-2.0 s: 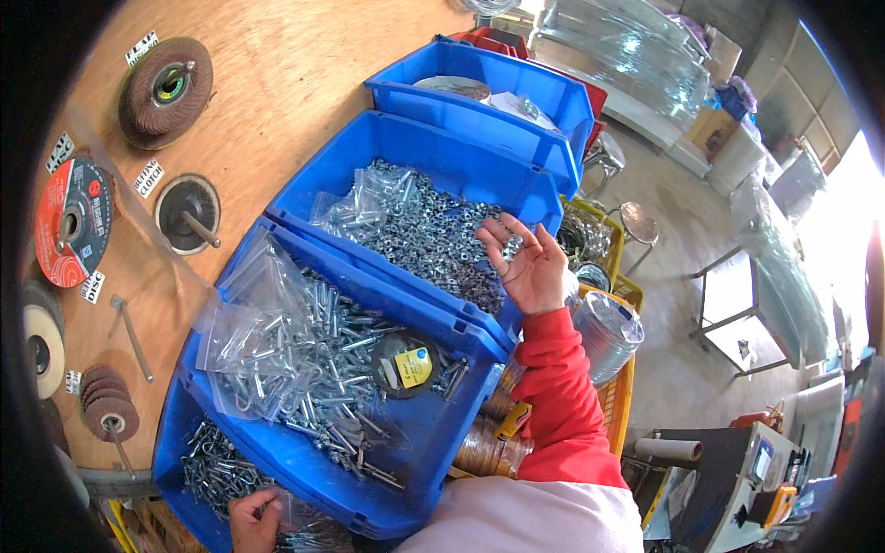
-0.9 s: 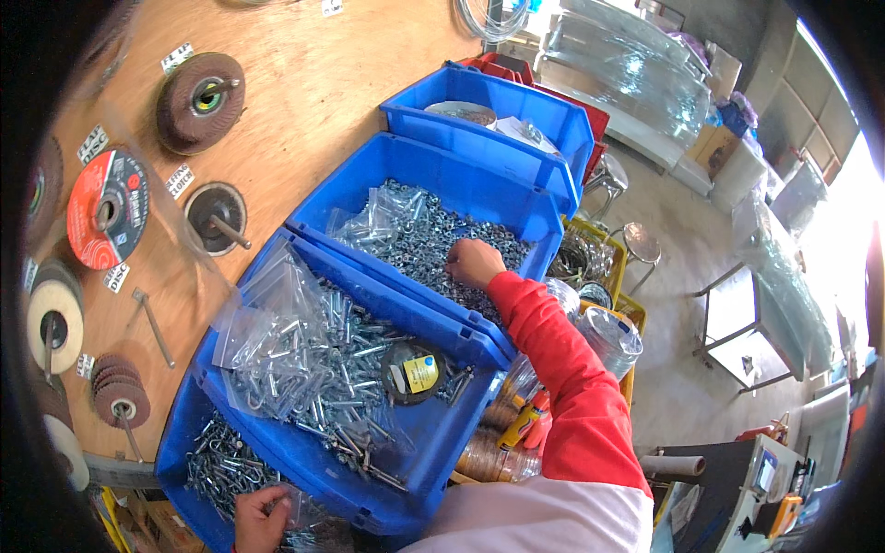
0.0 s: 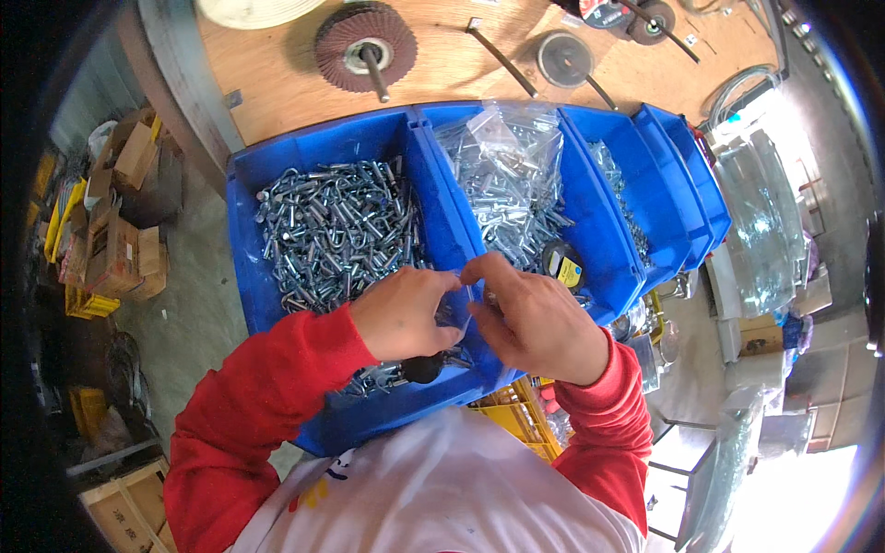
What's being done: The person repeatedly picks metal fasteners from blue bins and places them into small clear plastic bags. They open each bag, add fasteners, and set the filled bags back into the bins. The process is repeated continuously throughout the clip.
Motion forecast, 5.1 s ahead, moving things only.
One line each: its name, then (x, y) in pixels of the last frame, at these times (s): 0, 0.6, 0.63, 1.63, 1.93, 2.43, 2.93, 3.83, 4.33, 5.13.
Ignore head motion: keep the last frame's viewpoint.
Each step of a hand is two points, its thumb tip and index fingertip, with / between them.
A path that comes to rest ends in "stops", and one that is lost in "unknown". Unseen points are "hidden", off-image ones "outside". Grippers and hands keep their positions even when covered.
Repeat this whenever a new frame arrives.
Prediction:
small clear zip bag: (455, 307) (452, 311) (452, 311) (450, 322) (447, 327) (458, 345) (472, 410) (412, 474) (404, 475) (429, 458)
left hand: (455, 333)/(453, 293) (462, 333)/(460, 301) (462, 333)/(459, 301) (429, 325)/(413, 316) (424, 321)/(425, 304) (449, 325)/(450, 316) (487, 380)/(480, 370) (426, 467)/(416, 449) (413, 465)/(404, 446) (426, 419)/(425, 417)
right hand: (478, 308)/(472, 280) (443, 281)/(449, 262) (443, 281)/(448, 262) (484, 326)/(490, 317) (493, 313)/(512, 282) (473, 325)/(488, 298) (489, 381)/(496, 368) (429, 476)/(438, 472) (416, 478)/(424, 474) (451, 471)/(455, 459)

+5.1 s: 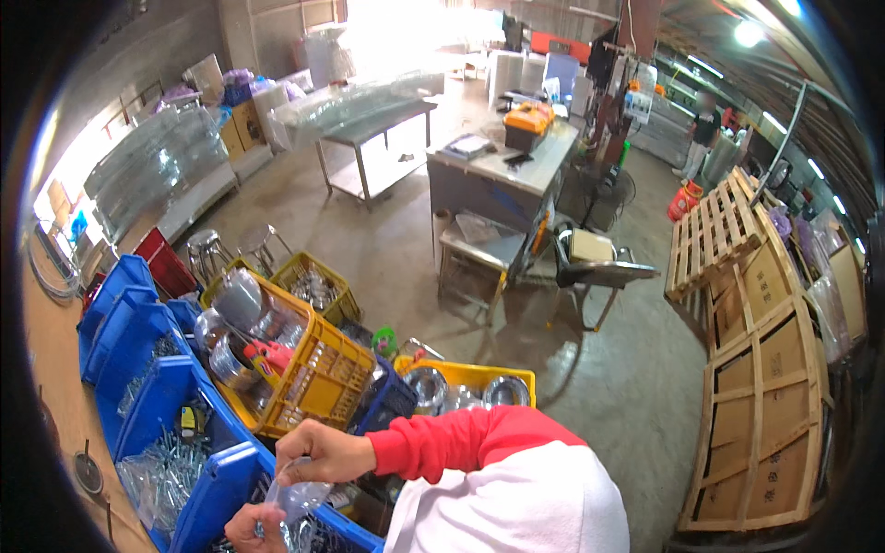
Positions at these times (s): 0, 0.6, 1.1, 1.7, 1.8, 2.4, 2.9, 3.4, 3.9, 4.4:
small clear zip bag: (300, 495) (296, 485) (213, 460) (145, 505) stops
small clear zip bag: hidden hidden hidden (274, 543) (274, 543) (256, 543) (228, 532) outside (176, 457) (244, 547)
small clear zip bag: hidden hidden hidden (279, 545) (279, 545) (260, 546) (232, 535) outside (322, 536) (318, 540)
left hand: (274, 511)/(276, 510) (282, 510)/(281, 510) (227, 503)/(218, 496) (229, 541)/(238, 552) (253, 536)/(253, 548) (233, 541)/(232, 539) outside (263, 546)/outside outside outside
right hand: (285, 483)/(285, 479) (288, 460)/(290, 464) (178, 420)/(194, 425) (142, 476)/(140, 473) (164, 464)/(165, 463) (230, 516)/(232, 514) (195, 480)/(203, 493) (292, 552)/(290, 544) (196, 446)/(205, 454) (280, 548)/(257, 551)

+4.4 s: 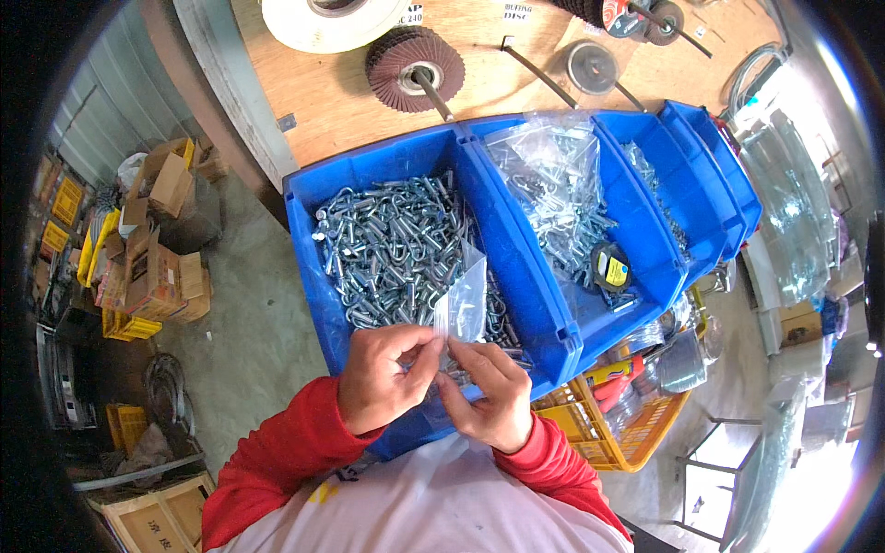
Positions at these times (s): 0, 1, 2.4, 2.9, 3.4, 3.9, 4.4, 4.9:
small clear zip bag: (463, 304) (466, 308) (393, 221) (398, 220) (391, 221) (426, 269) (445, 289) (444, 302)
small clear zip bag: (436, 396) (435, 377) stops
bunch of steel hook anchors: hidden hidden (466, 235) (447, 246) (432, 255) (442, 241) (453, 285) (442, 294)
left hand: (441, 345)/(441, 340) (430, 339)/(449, 310) (368, 235)/(378, 206) (372, 237)/(378, 209) (369, 235)/(377, 208) (423, 289)/(420, 266) (439, 319)/(439, 279) (446, 305)/(453, 286)
right hand: (446, 373)/(454, 342) (470, 339)/(484, 359) (462, 238)/(452, 234) (426, 267)/(450, 267) (419, 272)/(434, 266) (412, 266)/(416, 238) (458, 296)/(448, 270) (614, 256)/(612, 253)

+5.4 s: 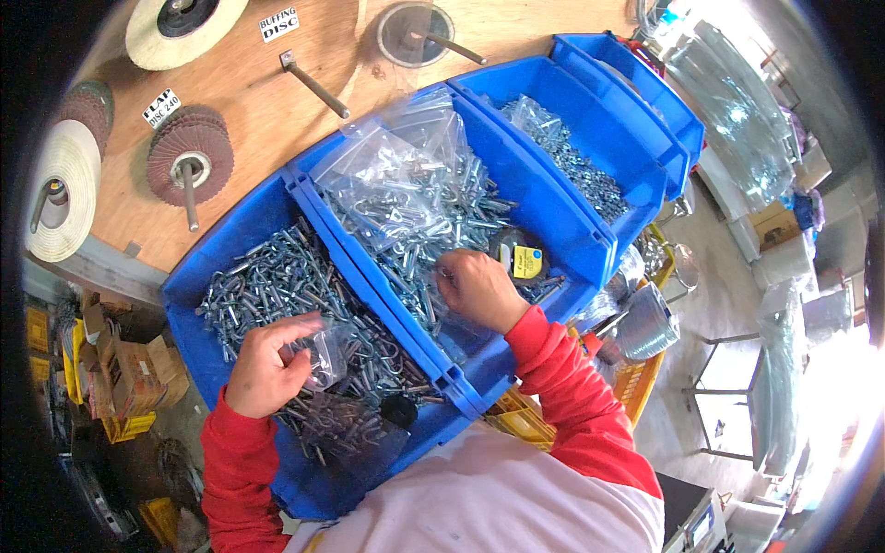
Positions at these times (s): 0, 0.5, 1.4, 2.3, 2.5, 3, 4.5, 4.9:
small clear zip bag: (319, 357) (306, 344) (329, 350) (326, 346) (314, 358) (329, 346) stops
bunch of steel hook anchors: (318, 359) (301, 348) (323, 352) hidden hidden hidden hidden hidden
few steel bolts: hidden hidden (438, 289) (328, 347) hidden hidden hidden hidden
left hand: (302, 354)/(317, 331) (283, 345)/(297, 325) (315, 349)/(326, 328) (331, 364)/(354, 318) (327, 368)/(342, 318) (303, 361)/(324, 317) (296, 356)/(313, 311) (298, 356)/(312, 313)
right hand: (441, 279)/(445, 270) (401, 295)/(410, 287) (426, 304)/(445, 302) (351, 357)/(326, 333) (358, 364)/(337, 340) (570, 194)/(571, 184) (635, 189)/(625, 190) (646, 193)/(617, 176)

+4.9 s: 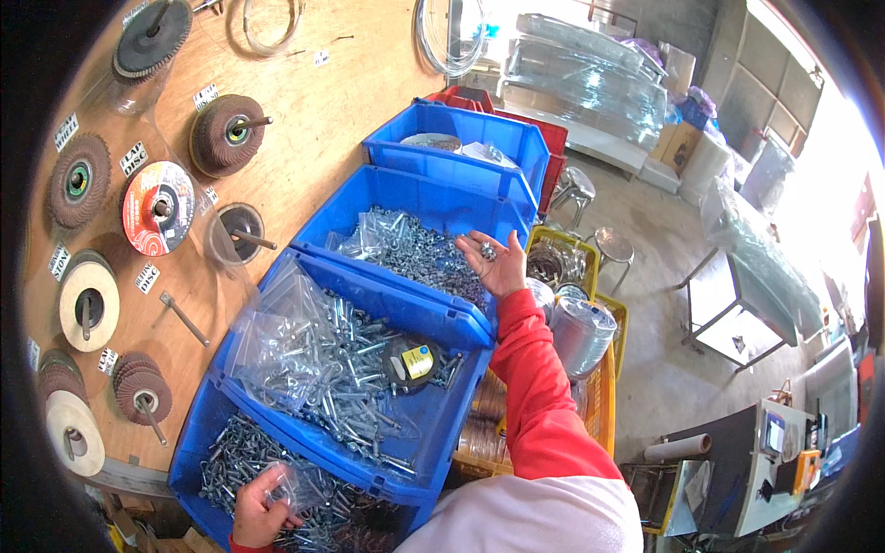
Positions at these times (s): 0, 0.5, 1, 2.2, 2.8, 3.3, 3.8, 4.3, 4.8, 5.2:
small clear zip bag: (300, 487) (301, 486) (303, 487) (306, 489) (300, 490) (284, 518) (298, 531) (333, 545) (371, 542) (362, 532)
left hand: (283, 505)/(280, 469) (284, 503)/(279, 470) (292, 504)/(286, 470) (335, 500)/(318, 474) (325, 507)/(318, 491) (281, 513)/(275, 513) (299, 520)/(284, 507) (322, 531)/(317, 534) (335, 518)/(331, 518) (326, 512)/(325, 508)
right hand: (506, 230)/(473, 232) (477, 238)/(465, 237) (445, 302)/(439, 299) (269, 487)/(260, 482) (329, 471)/(315, 464) (319, 480)/(311, 473) (311, 498)/(290, 482) (335, 521)/(335, 517) (347, 516)/(346, 505) (349, 513)/(349, 502)

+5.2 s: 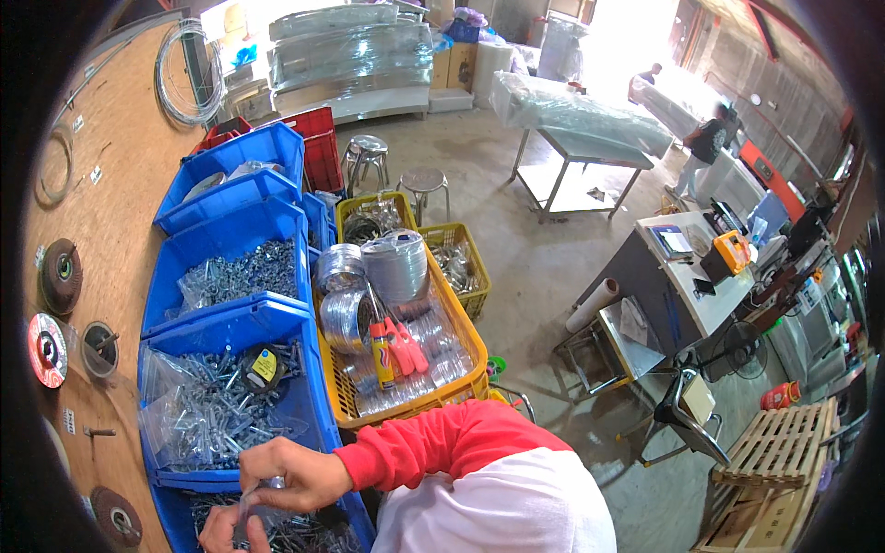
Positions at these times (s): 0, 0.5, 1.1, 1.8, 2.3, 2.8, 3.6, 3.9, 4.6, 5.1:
small clear zip bag: (265, 514) (276, 490) (259, 488) (163, 424) stops
small clear zip bag: outside outside outside outside outside outside outside outside outside (286, 545)
bunch of steel hook anchors: hidden hidden hidden hidden hidden hidden hidden hidden (261, 518) outside
left hand: (246, 516)/(246, 515) (249, 514)/(249, 515) (228, 503)/(230, 504) (265, 520)/(249, 524) outside outside outside outside outside outside/(281, 550)
right hand: (257, 506)/(254, 498) (265, 474)/(267, 471) (247, 442)/(257, 448) (253, 413)/(256, 415) (312, 544)/(297, 537) outside (294, 551)/(306, 544) (275, 543)/(271, 547) (254, 512)/(255, 511) (275, 552)/outside

